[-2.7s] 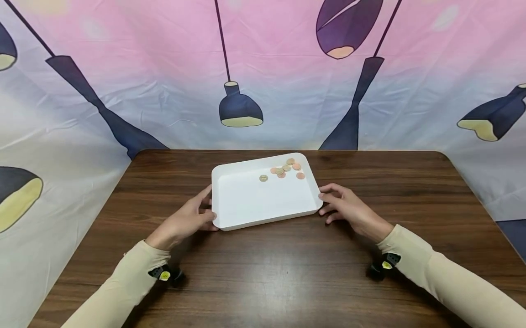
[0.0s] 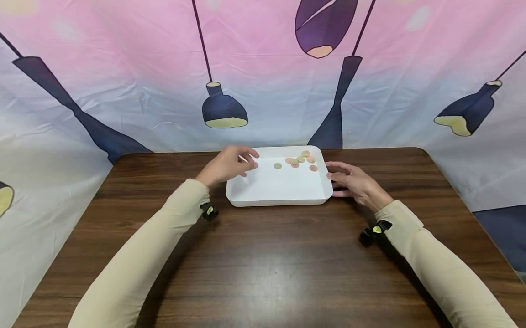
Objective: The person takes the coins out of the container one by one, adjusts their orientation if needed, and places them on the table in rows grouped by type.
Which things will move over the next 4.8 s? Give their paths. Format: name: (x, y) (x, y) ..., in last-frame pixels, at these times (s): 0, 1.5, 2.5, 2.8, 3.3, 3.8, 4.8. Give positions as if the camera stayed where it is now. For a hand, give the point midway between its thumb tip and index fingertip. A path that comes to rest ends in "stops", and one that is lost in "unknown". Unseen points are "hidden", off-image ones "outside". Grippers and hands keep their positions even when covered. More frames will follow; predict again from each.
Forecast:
left hand: (250, 163) (268, 168) (271, 168) (268, 176) stops

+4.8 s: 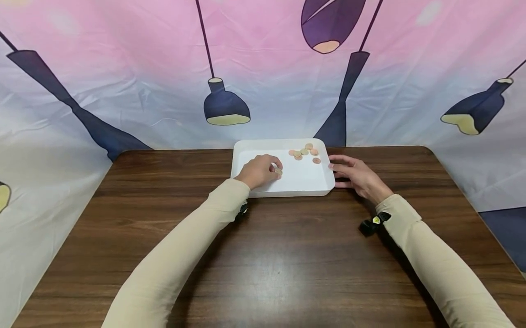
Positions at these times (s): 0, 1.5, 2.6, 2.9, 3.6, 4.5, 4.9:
gold coin: (279, 171) (235, 188) (223, 211) stops
left hand: (274, 173) (231, 195) (218, 212) (217, 212) (216, 211) (264, 171) (285, 159)

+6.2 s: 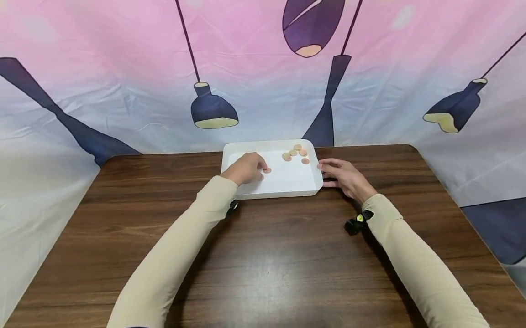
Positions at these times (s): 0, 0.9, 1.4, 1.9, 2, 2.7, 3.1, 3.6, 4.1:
copper coin: (268, 170) (264, 177) (263, 176) (261, 176) (261, 178) (249, 182) (236, 193) (211, 221) (207, 234)
left hand: (257, 174) (260, 178) (257, 177) (256, 179) (255, 180) (244, 183) (231, 196) (205, 225) (200, 238)

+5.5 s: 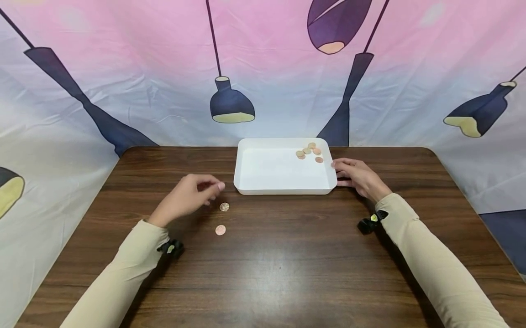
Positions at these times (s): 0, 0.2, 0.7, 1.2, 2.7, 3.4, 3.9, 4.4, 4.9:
copper coin: (319, 159) (319, 159) (319, 159) (319, 159) (305, 166) (296, 172) stops
left hand: (216, 189) (213, 170) (230, 162) stops
right hand: (324, 163) (324, 164) (324, 164) (324, 163) (302, 168) (292, 170) stops

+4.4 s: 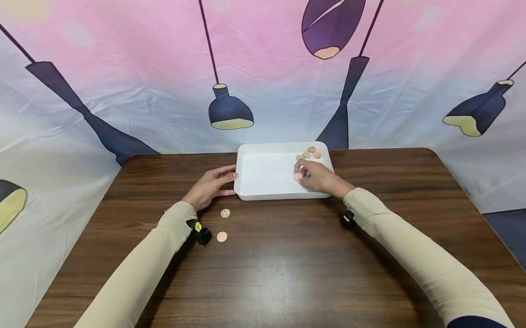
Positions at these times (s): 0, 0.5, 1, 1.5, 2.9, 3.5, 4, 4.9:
copper coin: (298, 177) (298, 175) (297, 176) (280, 192) (254, 233) stops
right hand: (291, 178) (291, 177) (290, 177) (272, 194) (246, 236) (248, 238) (259, 219) (293, 163)

